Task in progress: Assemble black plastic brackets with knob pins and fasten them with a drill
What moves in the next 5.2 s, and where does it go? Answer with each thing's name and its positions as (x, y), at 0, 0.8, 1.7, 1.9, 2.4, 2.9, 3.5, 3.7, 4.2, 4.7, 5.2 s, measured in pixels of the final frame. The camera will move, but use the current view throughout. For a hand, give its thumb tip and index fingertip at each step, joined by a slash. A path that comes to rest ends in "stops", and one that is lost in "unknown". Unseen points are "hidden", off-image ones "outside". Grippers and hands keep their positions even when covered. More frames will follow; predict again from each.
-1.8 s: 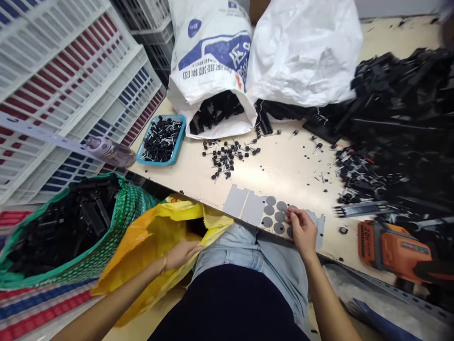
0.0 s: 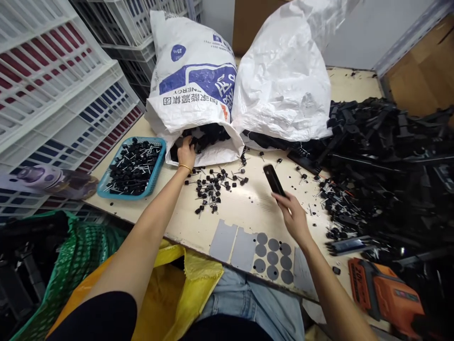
short black plastic link: hidden (250, 240) (251, 234) (251, 239) (259, 239) (260, 238) (261, 235) (261, 234) (261, 235) stops
black plastic channel bar: (275, 182) (287, 234) (285, 251) (281, 249) (270, 246) stops
left hand: (192, 147)/(192, 136) (254, 244)/(254, 235) (256, 238)/(255, 229) (259, 246)/(256, 234) (263, 241)/(262, 232) (262, 239)/(265, 233) (260, 236)/(263, 231) (261, 235)/(264, 230) (267, 236)/(271, 231) (266, 236)/(272, 228) (261, 235)/(267, 229)
right hand: (280, 202)/(271, 194) (286, 244)/(291, 234) (285, 256)/(291, 245) (276, 252)/(278, 243) (269, 249)/(270, 234) (269, 250)/(267, 236) (268, 250)/(265, 238) (268, 249)/(265, 237) (269, 250)/(268, 232) stops

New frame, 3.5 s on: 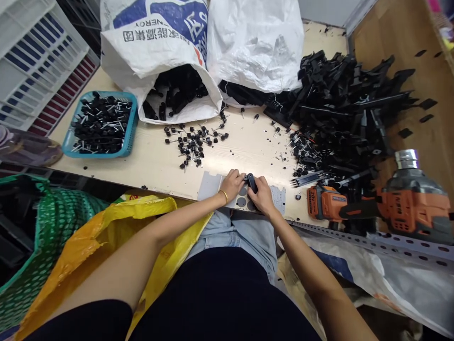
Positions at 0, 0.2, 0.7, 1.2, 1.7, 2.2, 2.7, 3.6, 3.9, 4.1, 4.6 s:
short black plastic link: (243, 179) (243, 178) (243, 179) (244, 180) (244, 180) (225, 174) (222, 170) (225, 167) (243, 220) (247, 220) (250, 227)
black plastic channel bar: (252, 184) (251, 184) (251, 186) (251, 187) (252, 185) (238, 184) (237, 176) (241, 185) (245, 193) (245, 196) (246, 201)
black forked plastic arm: hidden hidden hidden hidden hidden hidden hidden (291, 187) (278, 176) stops
left hand: (242, 179)/(245, 176) (243, 179)/(246, 176) (248, 178)/(251, 175) (247, 178)/(252, 172) (243, 179)/(248, 173) (227, 175)/(229, 166) (219, 172)/(219, 158) (237, 185)/(242, 181) (248, 195)/(248, 191) (249, 200)/(249, 194) (249, 205)/(247, 200)
right hand: (248, 187)/(246, 180) (248, 187)/(246, 179) (249, 188)/(248, 175) (249, 188)/(249, 175) (248, 187)/(248, 174) (326, 134)/(333, 132) (319, 135)/(321, 133) (286, 180)/(283, 192) (271, 172)/(268, 187) stops

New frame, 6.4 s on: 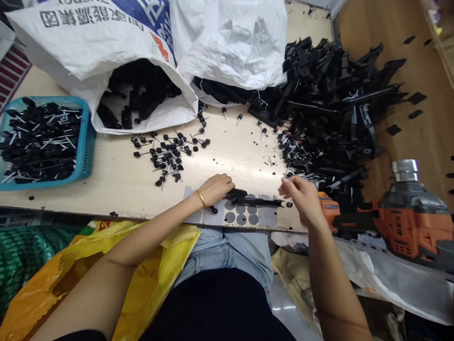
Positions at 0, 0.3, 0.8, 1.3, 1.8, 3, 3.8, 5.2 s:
short black plastic link: (212, 207) (211, 204) (210, 198) (210, 197) (211, 200) (211, 189) (211, 205) (234, 263)
black plastic channel bar: (233, 194) (237, 193) (227, 189) (226, 189) (227, 189) (227, 186) (225, 190) (232, 235)
black forked plastic arm: (264, 202) (260, 201) (253, 200) (266, 202) (266, 203) (260, 203) (255, 207) (273, 200)
black knob pin: hidden hidden (204, 139) (203, 179) (206, 183) hidden hidden hidden
left hand: (226, 192)/(232, 190) (232, 194)/(240, 186) (200, 147)/(206, 146) (205, 175)/(203, 175) (212, 184)/(212, 183) (216, 200)/(204, 183) (210, 190)/(213, 177) (238, 219)/(244, 225)
right hand: (278, 177)/(278, 186) (262, 133)/(264, 128) (258, 183)/(261, 180) (244, 194)/(241, 190) (245, 196)/(243, 187) (225, 190)/(209, 176) (227, 209)/(217, 199) (257, 204)/(245, 213)

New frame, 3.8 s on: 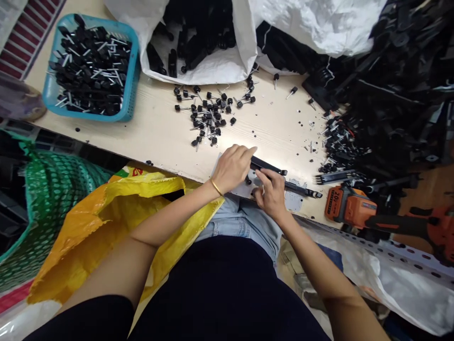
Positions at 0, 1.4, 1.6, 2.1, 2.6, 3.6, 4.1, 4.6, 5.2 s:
short black plastic link: (248, 178) (265, 234) (262, 236) (264, 238) (260, 232) (256, 229) (244, 221) (271, 194) (265, 152)
black plastic channel bar: (266, 167) (266, 209) (264, 210) (265, 212) (258, 208) (252, 216) (258, 215) (278, 190) (277, 129)
black forked plastic arm: (298, 189) (317, 184) (315, 188) (309, 178) (298, 172) (273, 215) (276, 226) (300, 191) (290, 136)
left hand: (251, 163)/(257, 150) (288, 194)/(279, 204) (288, 198)/(279, 203) (281, 195)/(276, 203) (272, 189)/(272, 193) (248, 220)/(265, 204) (272, 237)/(272, 220) (295, 200)/(309, 168) (286, 130)/(294, 115)
right hand: (262, 186)/(255, 173) (309, 185)/(287, 193) (308, 187)/(288, 196) (301, 181)/(287, 197) (294, 174)/(282, 191) (272, 234)/(281, 228) (270, 232)/(275, 243) (279, 156)/(259, 154) (318, 89)/(328, 91)

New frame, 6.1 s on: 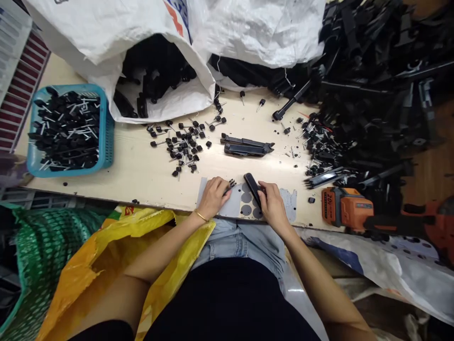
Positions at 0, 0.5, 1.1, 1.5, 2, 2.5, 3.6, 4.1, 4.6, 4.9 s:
short black plastic link: (228, 187) (236, 187) (237, 187) (239, 185) (239, 184) (239, 184) (228, 182) (226, 183) (219, 177) (222, 189)
black plastic channel bar: (253, 189) (250, 186) (249, 191) (250, 191) (249, 191) (249, 193) (244, 197) (240, 197) (236, 181) (244, 184)
black forked plastic arm: (297, 97) (297, 97) (297, 97) (297, 97) (297, 97) (297, 97) (301, 106) (281, 185) (263, 204) (277, 199)
left hand: (229, 191)/(231, 190) (241, 188)/(239, 182) (240, 188)/(239, 181) (243, 187)/(241, 181) (240, 181)/(244, 175) (244, 184)/(248, 178) (230, 185)/(236, 177) (229, 185)/(233, 177) (219, 183)/(220, 163) (233, 186)/(240, 180)
right hand: (260, 191)/(256, 183) (250, 194)/(248, 178) (249, 198)/(246, 181) (249, 198)/(245, 180) (250, 199)/(245, 179) (250, 200)/(247, 178) (292, 103)/(289, 103) (275, 211)/(276, 202) (264, 223)/(262, 215) (292, 214)/(289, 216)

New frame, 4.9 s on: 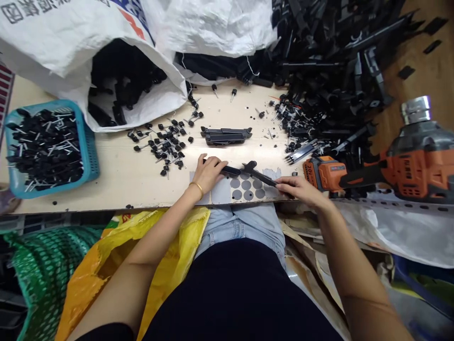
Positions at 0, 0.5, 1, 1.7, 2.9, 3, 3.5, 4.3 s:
short black plastic link: (210, 178) (218, 196) (227, 215) (246, 256) (216, 208) (204, 179) (214, 199) (221, 191)
black plastic channel bar: (230, 170) (215, 167) (221, 177) (239, 208) (236, 181) (232, 176) (239, 174) (246, 175)
black forked plastic arm: (261, 176) (262, 156) (264, 152) (261, 176) (266, 178) (257, 176) (267, 171) (273, 179)
left hand: (220, 174)/(226, 168) (215, 173)/(216, 163) (227, 182)/(226, 178) (242, 213)/(242, 209) (229, 186)/(235, 180) (227, 177)/(233, 171) (235, 180)/(235, 171) (246, 174)/(251, 166)
right hand: (275, 187)/(274, 190) (283, 121)/(293, 116) (254, 163)/(264, 164) (247, 182)/(242, 197) (257, 187)/(259, 198) (264, 189)/(268, 195) (238, 181)/(238, 170) (289, 100)/(292, 93)

